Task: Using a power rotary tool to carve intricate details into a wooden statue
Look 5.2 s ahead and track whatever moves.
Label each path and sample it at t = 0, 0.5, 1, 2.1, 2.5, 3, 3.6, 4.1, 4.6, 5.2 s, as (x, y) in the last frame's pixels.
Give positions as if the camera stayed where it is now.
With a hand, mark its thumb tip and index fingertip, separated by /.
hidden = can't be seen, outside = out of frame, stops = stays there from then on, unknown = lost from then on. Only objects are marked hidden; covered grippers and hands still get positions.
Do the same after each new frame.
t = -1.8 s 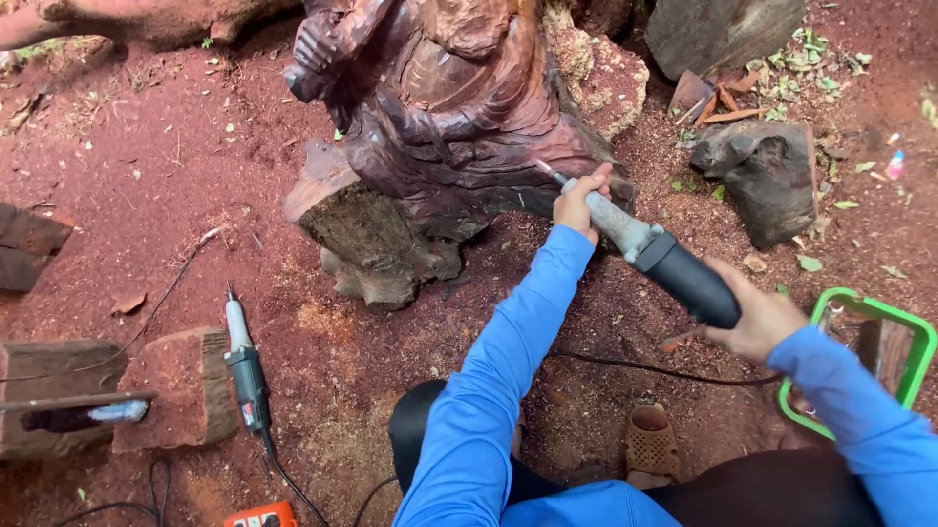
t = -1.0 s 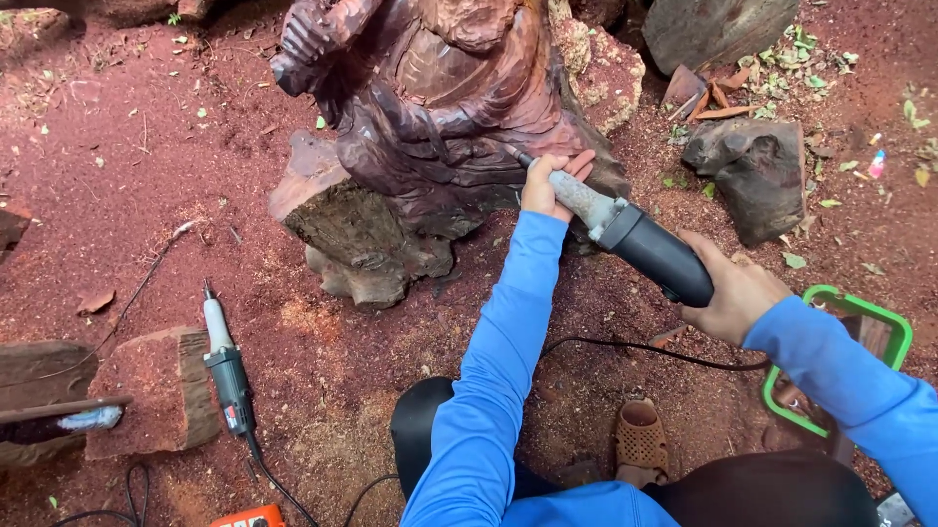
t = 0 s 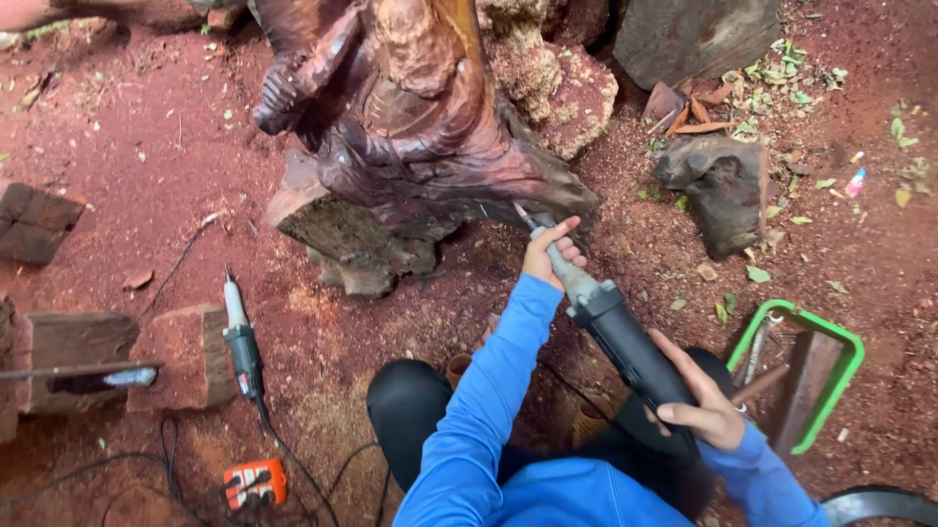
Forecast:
large black and silver rotary grinder: (604, 315) (573, 285) (568, 272) (607, 269) (620, 262) (641, 248) (657, 243) (662, 243) (660, 248) (660, 255)
left hand: (565, 226)/(577, 218) (534, 194)/(542, 190) (531, 194)/(542, 194) (566, 194)/(563, 197) (574, 189)/(572, 194) (581, 184)/(578, 190) (595, 182)/(589, 193) (600, 183)/(595, 190) (605, 185)/(601, 192) (608, 188)/(603, 194)
right hand: (659, 412)/(654, 333) (616, 375)/(619, 312) (613, 360)/(615, 296) (666, 350)/(660, 281) (690, 344)/(680, 276) (727, 315)/(699, 249) (749, 308)/(716, 245) (751, 308)/(719, 246) (750, 313)/(716, 254) (738, 319)/(708, 262)

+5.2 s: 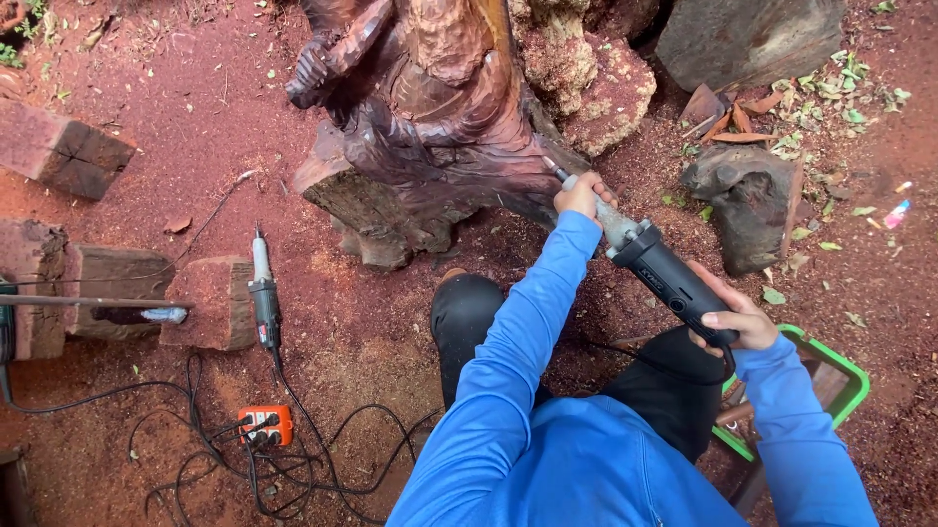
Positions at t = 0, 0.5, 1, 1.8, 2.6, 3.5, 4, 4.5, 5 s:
large black and silver rotary grinder: (642, 250) (641, 254) (639, 259) (629, 291) (570, 296) (565, 289) (564, 286) stops
left hand: (600, 179)/(595, 185) (603, 181)/(598, 187) (607, 184)/(608, 193) (621, 211)/(620, 218) (588, 222)/(569, 216) (576, 211)/(575, 213) (575, 208)/(574, 208) (565, 205)/(564, 205) (563, 209)/(561, 213)
right hand: (705, 319)/(688, 260) (701, 322)/(686, 264) (695, 330)/(683, 272) (660, 381)/(663, 323) (555, 370)/(571, 326) (543, 363)/(576, 313) (541, 362)/(576, 314) (544, 351)/(581, 302) (548, 357)/(582, 306)

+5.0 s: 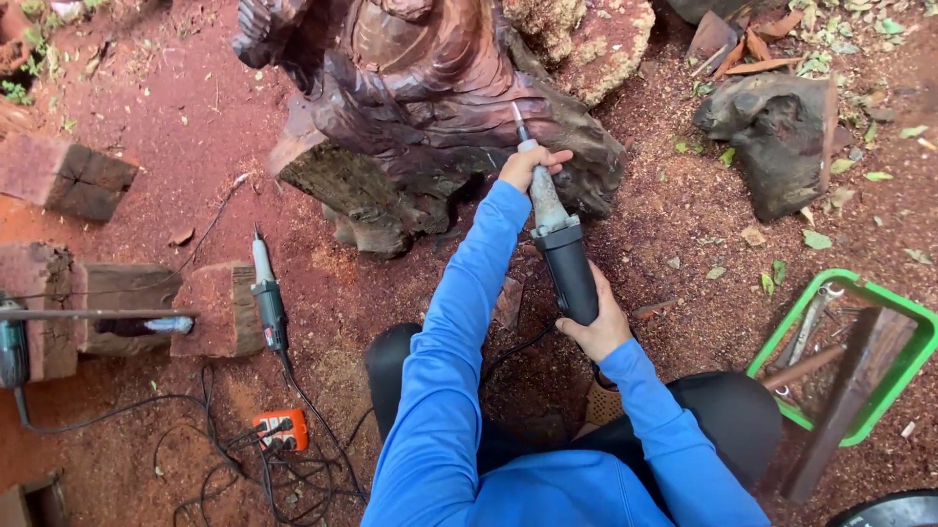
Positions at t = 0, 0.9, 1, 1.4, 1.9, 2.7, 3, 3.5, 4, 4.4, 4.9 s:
large black and silver rotary grinder: (558, 237) (540, 239) (540, 238) (557, 233) (550, 226) (552, 228) (549, 228) (559, 218) (562, 219) (569, 203) (572, 211)
left hand: (557, 156)/(555, 162) (541, 164)/(541, 163) (540, 161)/(541, 162) (580, 149)/(572, 154) (570, 141)/(567, 147) (560, 146)/(559, 151) (553, 146)/(556, 152) (565, 136)/(565, 142) (562, 136)/(565, 140) (569, 120)/(571, 125) (574, 126)/(575, 133)
right hand: (553, 317)/(588, 258) (526, 317)/(568, 263) (526, 315)/(567, 261) (528, 316)/(558, 266) (524, 307)/(560, 253) (527, 306)/(564, 252) (532, 307)/(571, 250) (542, 303)/(574, 246) (552, 304)/(587, 246) (560, 299)/(592, 239) (560, 302)/(597, 244)

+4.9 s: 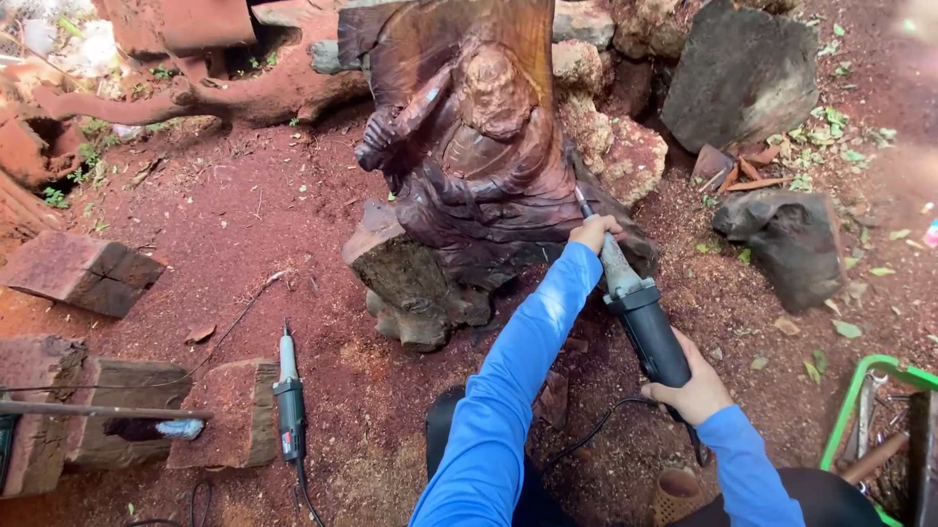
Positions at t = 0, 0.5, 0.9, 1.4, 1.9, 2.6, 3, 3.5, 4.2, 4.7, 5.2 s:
large black and silver rotary grinder: (635, 302) (622, 314) (623, 313) (627, 314) (626, 307) (625, 307) (615, 319) (595, 308) (664, 263) (656, 257) (669, 257)
left hand: (627, 228)/(626, 234) (609, 240)/(610, 240) (610, 243)/(613, 240) (617, 237)/(615, 240) (616, 235)/(617, 239) (623, 237)/(620, 242) (622, 243)/(619, 248) (602, 231)/(593, 234) (610, 205)/(610, 209) (604, 200)/(604, 207) (615, 198)/(614, 205)
right hand: (638, 391)/(664, 332) (620, 394)/(652, 335) (626, 394)/(656, 333) (624, 394)/(646, 337) (623, 389)/(646, 333) (617, 392)/(641, 338) (600, 392)/(636, 341) (589, 380)/(616, 325) (729, 350)/(712, 263) (718, 345)/(704, 257) (731, 349)/(718, 262)

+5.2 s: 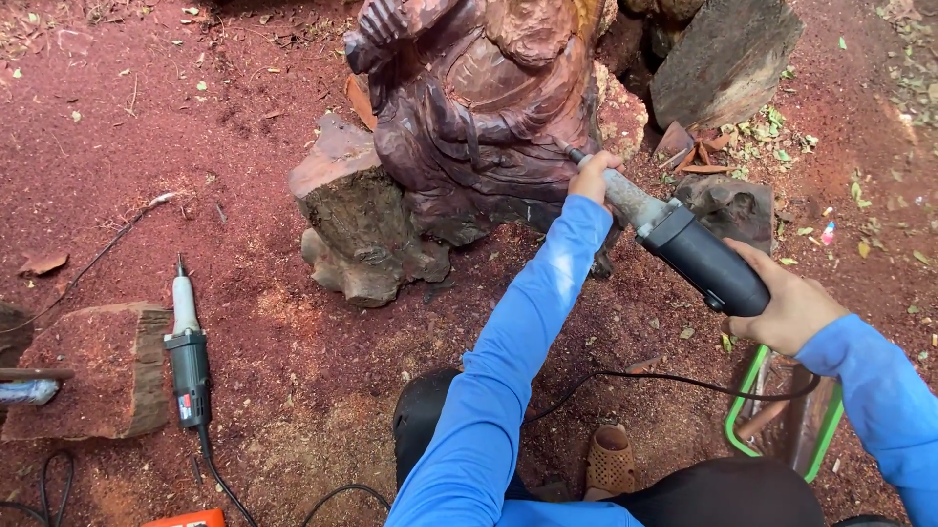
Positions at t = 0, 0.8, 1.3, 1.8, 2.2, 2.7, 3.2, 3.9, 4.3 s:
large black and silver rotary grinder: (670, 230) (679, 234) (685, 241) (665, 236) (661, 232) stops
left hand: (618, 160)/(612, 167) (630, 166)/(622, 173) (636, 169)/(626, 176) (609, 163)/(607, 170) stops
right hand: (728, 328)/(723, 242) (737, 333)/(734, 249) (740, 340)/(739, 255) (720, 321)/(715, 237) (716, 310)/(709, 230) (709, 308)/(705, 232) (714, 312)/(705, 232) (715, 317)/(705, 234) (717, 319)/(711, 235)

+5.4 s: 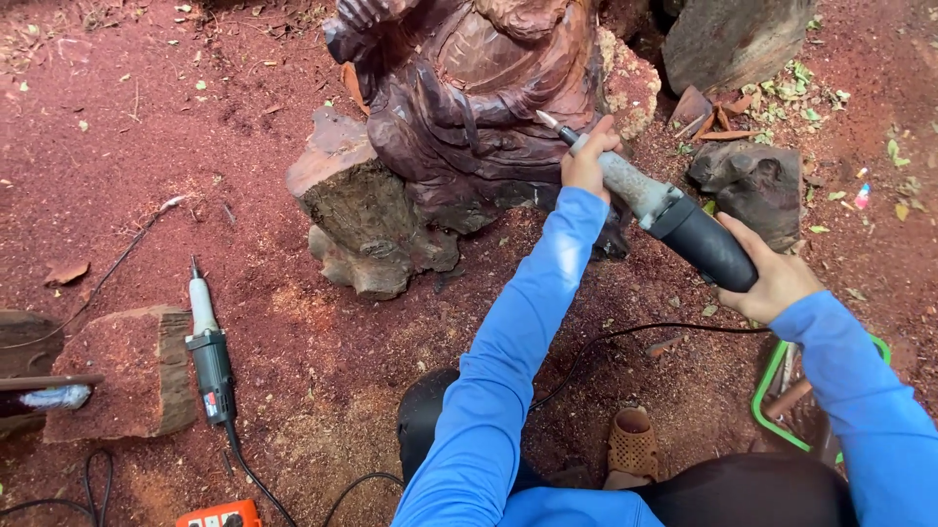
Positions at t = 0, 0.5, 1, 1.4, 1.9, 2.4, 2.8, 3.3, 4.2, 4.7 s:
left hand: (614, 140)/(611, 123) (604, 135)/(606, 129) (608, 139)/(605, 137) (610, 138)/(610, 137) (610, 139)/(612, 124) (611, 136)/(615, 128) (617, 140)/(620, 132) (614, 137)/(618, 138) (622, 134)/(622, 131) (628, 136)/(622, 139)
right hand: (721, 296)/(722, 216) (711, 287)/(708, 207) (718, 292)/(710, 211) (719, 296)/(713, 214) (718, 303)/(713, 218) (720, 309)/(718, 222) (726, 311)/(724, 223) (734, 308)/(727, 215) (750, 308)/(743, 216) (757, 311)/(750, 220)

